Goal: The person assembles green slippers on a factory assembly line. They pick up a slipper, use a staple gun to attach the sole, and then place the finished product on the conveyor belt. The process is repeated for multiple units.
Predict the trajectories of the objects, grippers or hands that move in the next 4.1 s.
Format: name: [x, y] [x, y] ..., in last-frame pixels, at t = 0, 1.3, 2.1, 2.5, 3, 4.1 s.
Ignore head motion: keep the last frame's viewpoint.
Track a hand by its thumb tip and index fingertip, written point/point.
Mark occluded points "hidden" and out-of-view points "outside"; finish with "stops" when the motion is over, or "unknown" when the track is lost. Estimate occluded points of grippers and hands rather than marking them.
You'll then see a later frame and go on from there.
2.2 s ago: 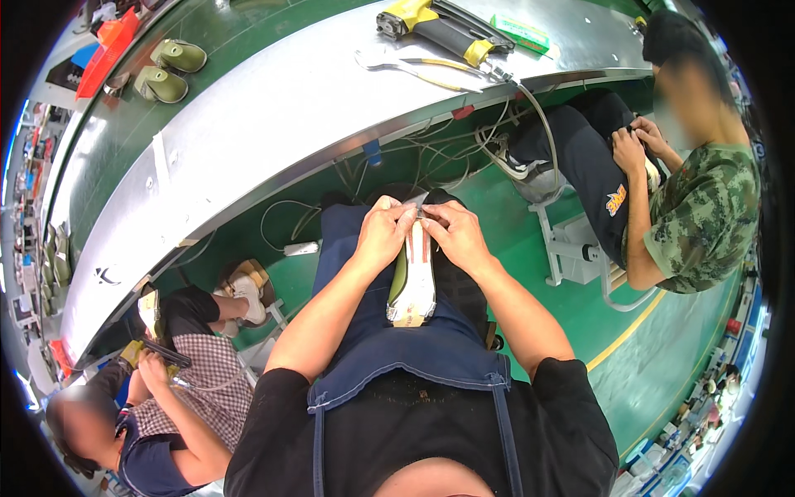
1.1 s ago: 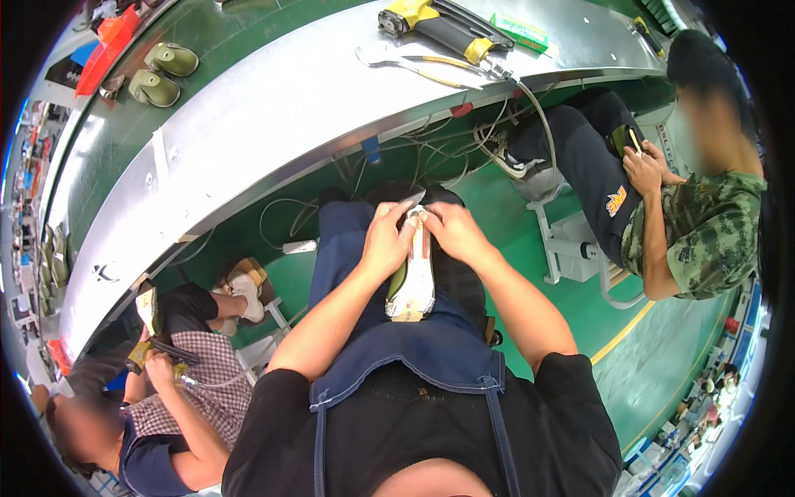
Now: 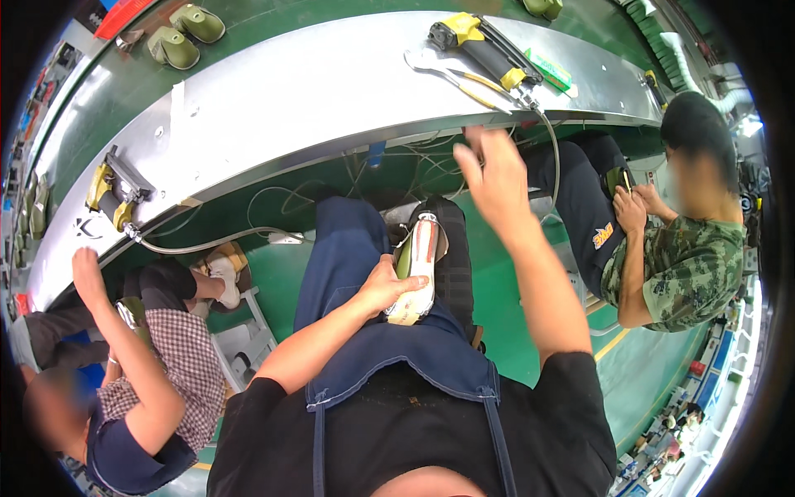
yellow-handled lasting pliers: [455, 77] [462, 269] [459, 270] [451, 270] [455, 270] [448, 254]
left hand: [424, 279]/[404, 263] [430, 273]/[408, 261] [432, 274]/[408, 261] [436, 246]/[414, 268] [440, 247]/[412, 265] [430, 271]/[405, 233]
right hand: [451, 156]/[468, 143] [480, 290]/[479, 277] [477, 289]/[476, 282] [470, 288]/[474, 274] [479, 288]/[478, 277] [454, 272]/[452, 252]

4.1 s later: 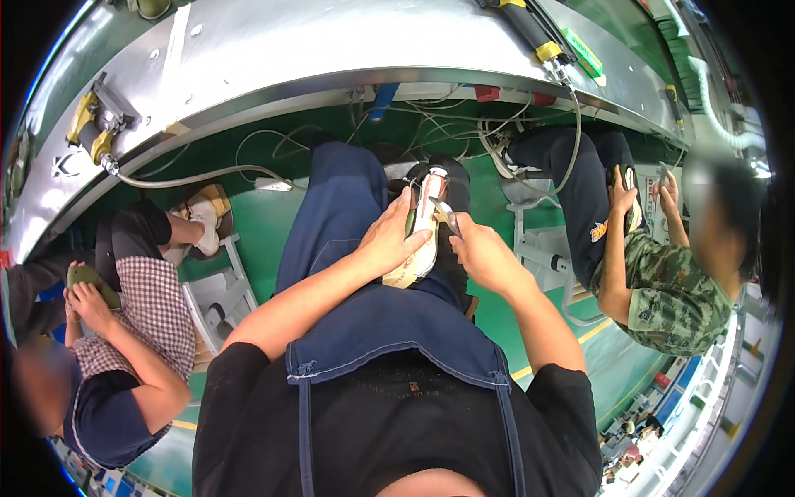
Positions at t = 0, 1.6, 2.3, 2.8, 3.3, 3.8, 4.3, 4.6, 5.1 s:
yellow-handled lasting pliers: [450, 220] [444, 221] [444, 225] [444, 228] [442, 230] [436, 237] [438, 237] [538, 87] outside
yellow and black pneumatic staple gun: [532, 26] [532, 26] [532, 26] [532, 26] [532, 26] [532, 26] [532, 26] [532, 26] [516, 11]
left hand: [428, 234]/[405, 190] [422, 232]/[405, 196] [436, 155]/[454, 173] [437, 156]/[455, 173] [437, 158]/[453, 177] [428, 180]/[432, 165] [424, 212]/[420, 224] [423, 216]/[409, 217] [421, 218]/[405, 212]
right hand: [454, 240]/[454, 218] [471, 234]/[469, 226] [468, 242]/[465, 232] [467, 247]/[465, 238] [467, 245]/[463, 237] [459, 254]/[460, 249] [463, 256]/[463, 247] [539, 121]/[543, 102] [513, 28]/[529, 4]

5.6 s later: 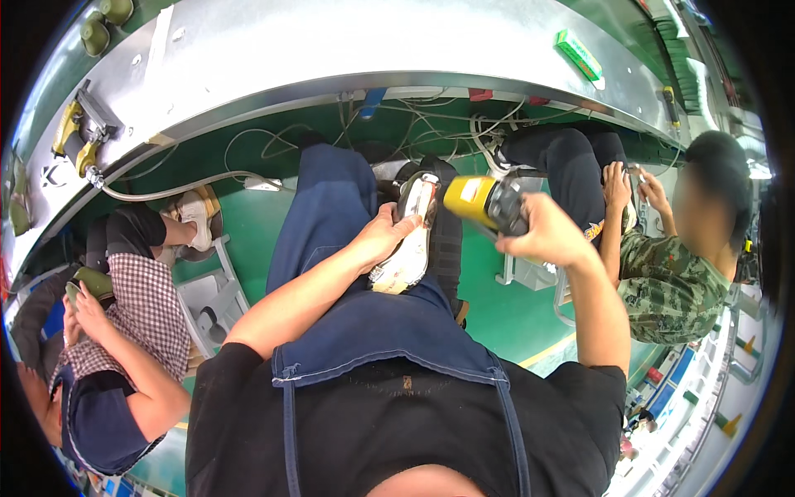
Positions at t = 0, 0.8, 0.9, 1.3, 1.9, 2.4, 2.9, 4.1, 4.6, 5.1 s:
slipper on green shoe last: [409, 234] [406, 233] [404, 233] [407, 232] [417, 201] stops
yellow-handled lasting pliers: hidden hidden hidden hidden hidden [447, 55] [463, 44] stops
yellow and black pneumatic staple gun: [488, 206] [466, 216] [462, 216] [457, 216] [437, 224] [411, 274] [409, 270] [417, 263] stops
green staple box: [579, 56] [579, 56] [579, 56] [579, 56] [579, 56] [579, 56] [579, 56] [577, 9] [526, 10] [526, 10]
left hand: [417, 215]/[401, 207] [423, 219]/[402, 208] [422, 221]/[403, 208] [425, 225]/[405, 206] [404, 195]/[404, 194] [404, 257]/[417, 225] [412, 261]/[431, 223] [408, 260]/[425, 230] [410, 259]/[425, 228] [416, 262]/[436, 219]
right hand: [504, 243]/[499, 223] [480, 253]/[479, 237] [478, 253]/[476, 238] [483, 244]/[480, 230] [447, 265]/[462, 220] [453, 68]/[463, 58] [439, 274]/[444, 233] [564, 16]/[569, 18] [568, 70]/[571, 70] [584, 89]/[581, 90]

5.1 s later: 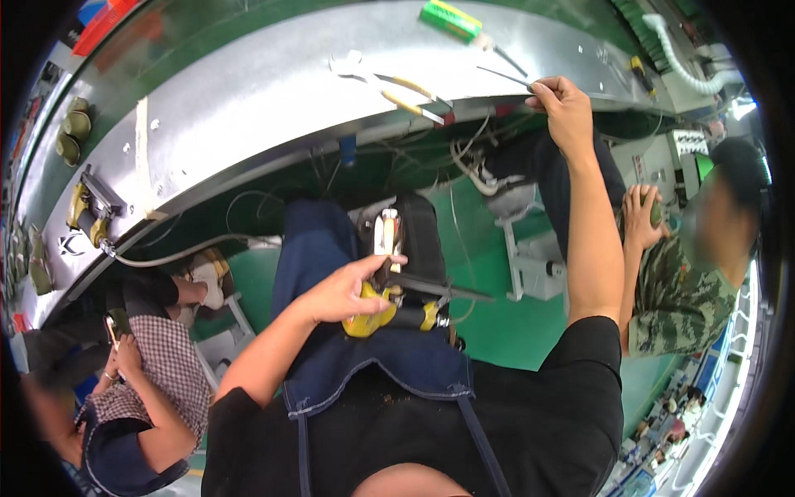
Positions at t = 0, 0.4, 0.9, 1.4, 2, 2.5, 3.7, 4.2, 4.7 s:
slipper on green shoe last: [386, 241] [386, 241] [386, 241] [386, 241] [386, 241] [386, 241] [388, 267] stops
yellow and black pneumatic staple gun: [395, 308] [404, 308] [405, 316] [408, 315] [412, 315] [407, 314] [442, 262] [416, 263] [438, 249]
silver staple strip: [506, 76] [448, 286] [423, 298] [427, 298] hidden hidden hidden hidden hidden
left hand: [387, 308]/[402, 262] [388, 320]/[415, 273] [388, 328]/[417, 288] [385, 330]/[417, 292] [386, 336]/[412, 298] [393, 287]/[414, 272] [393, 287]/[379, 266] stops
right hand: [530, 85]/[529, 87] [479, 278]/[478, 278] [453, 304]/[454, 297] [464, 298]/[462, 295] [456, 301]/[447, 289] [449, 306]/[453, 265] [458, 285]/[458, 272] [442, 280]/[455, 271] [463, 270]/[460, 257]

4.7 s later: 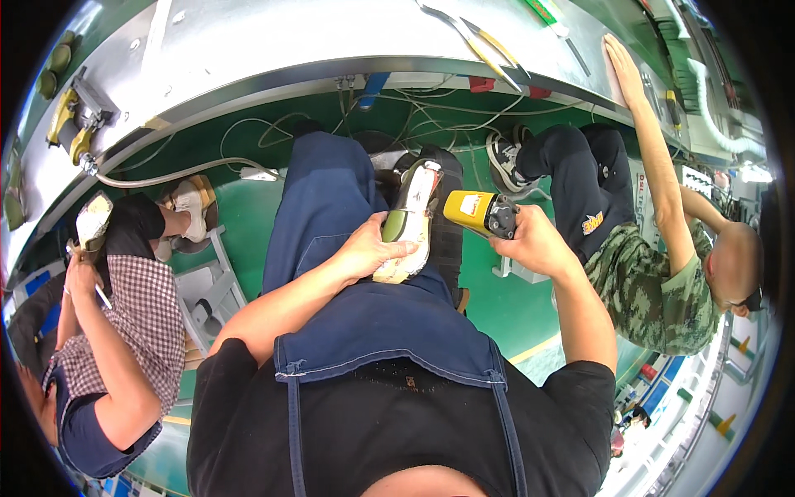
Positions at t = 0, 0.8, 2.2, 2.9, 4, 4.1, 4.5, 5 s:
slipper on green shoe last: [409, 221] [409, 223] [415, 191] [428, 204] [410, 243] [409, 243] [421, 212] outside
yellow and black pneumatic staple gun: [484, 215] [517, 188] [561, 29] [567, 43] stops
left hand: [416, 247]/[397, 218] [417, 247]/[396, 219] [420, 213]/[409, 126] [421, 222]/[424, 115] [428, 263]/[413, 191] [427, 261]/[410, 188] [408, 211]/[432, 142] outside
right hand: [498, 242]/[495, 228] [520, 213]/[521, 191] [553, 58]/[570, 31] [432, 276]/[465, 265] [422, 225]/[431, 180] [419, 223]/[428, 181] [479, 243]/[448, 144] outside

